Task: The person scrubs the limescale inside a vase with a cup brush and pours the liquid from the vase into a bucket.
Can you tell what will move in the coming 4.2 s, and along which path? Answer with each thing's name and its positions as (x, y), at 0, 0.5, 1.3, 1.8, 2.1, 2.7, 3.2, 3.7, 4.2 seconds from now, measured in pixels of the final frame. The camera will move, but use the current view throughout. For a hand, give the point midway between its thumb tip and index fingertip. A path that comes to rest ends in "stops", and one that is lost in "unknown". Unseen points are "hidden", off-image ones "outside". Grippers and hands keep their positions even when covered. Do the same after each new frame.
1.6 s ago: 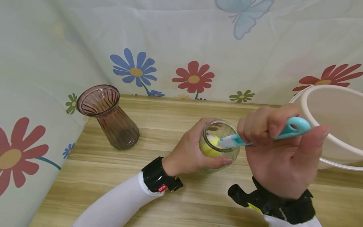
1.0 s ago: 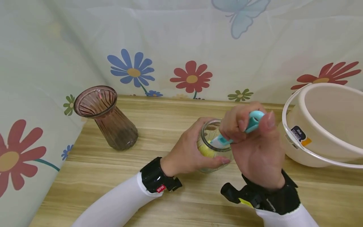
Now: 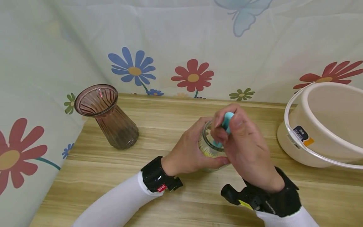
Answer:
cup brush with yellow sponge head and teal handle: (218, 141) (235, 137) (219, 141) (219, 138) (222, 141) (235, 139) (237, 138) (227, 142) (222, 138)
right hand: (227, 121) (274, 109) (225, 121) (219, 124) (225, 123) (270, 113) (288, 112) (247, 116) (226, 118)

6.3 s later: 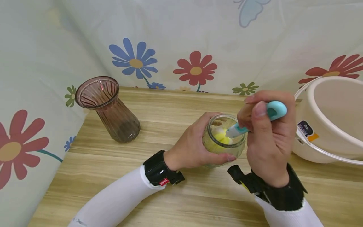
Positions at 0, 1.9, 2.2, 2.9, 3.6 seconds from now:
cup brush with yellow sponge head and teal handle: (240, 128) hidden (231, 133) (234, 136) (250, 131)

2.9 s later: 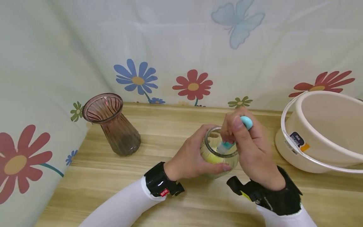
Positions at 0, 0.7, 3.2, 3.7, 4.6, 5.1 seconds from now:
cup brush with yellow sponge head and teal handle: (229, 144) (243, 151) outside (300, 156) (273, 157) (276, 167)
right hand: (233, 125) (256, 111) outside (314, 140) (277, 156) (285, 175)

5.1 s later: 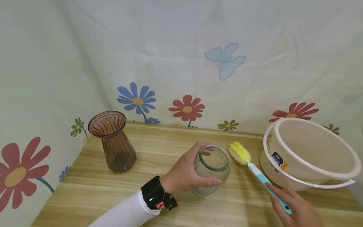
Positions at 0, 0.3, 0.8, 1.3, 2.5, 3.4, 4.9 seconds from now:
clear ribbed glass vase: (211, 170) (211, 171) (211, 171) (211, 171) (211, 171) (211, 171) (272, 146)
left hand: (218, 163) (219, 163) (218, 163) (218, 163) (219, 164) (218, 164) (243, 159)
right hand: (268, 188) (268, 190) (267, 198) (263, 196) (212, 169) (211, 169) unknown

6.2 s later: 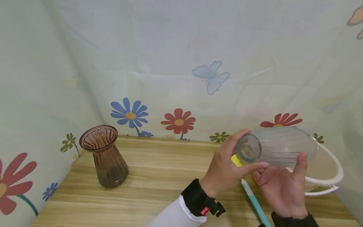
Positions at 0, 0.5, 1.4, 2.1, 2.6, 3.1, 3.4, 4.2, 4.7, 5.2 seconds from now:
clear ribbed glass vase: (276, 147) (280, 146) (283, 146) (284, 146) (284, 147) (281, 146) (276, 145) (254, 145) (228, 155) (207, 161)
left hand: (257, 147) (266, 137) (269, 136) (273, 140) (273, 142) (267, 146) (259, 149) (240, 156) (226, 162) (207, 166)
right hand: (285, 144) (287, 144) (291, 144) (294, 144) (292, 144) (288, 141) (283, 138) (248, 149) (225, 159) (210, 161)

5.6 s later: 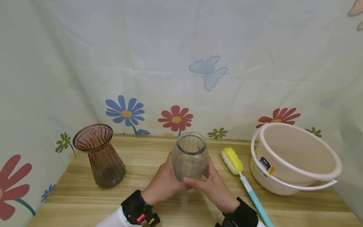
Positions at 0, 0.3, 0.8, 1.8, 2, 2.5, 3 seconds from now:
clear ribbed glass vase: (190, 158) (182, 157) (166, 150) (140, 137) (139, 137) stops
left hand: (191, 163) (183, 162) (167, 154) (144, 143) (143, 143) (141, 143) (140, 140)
right hand: (195, 159) (187, 159) (174, 151) (153, 139) stops

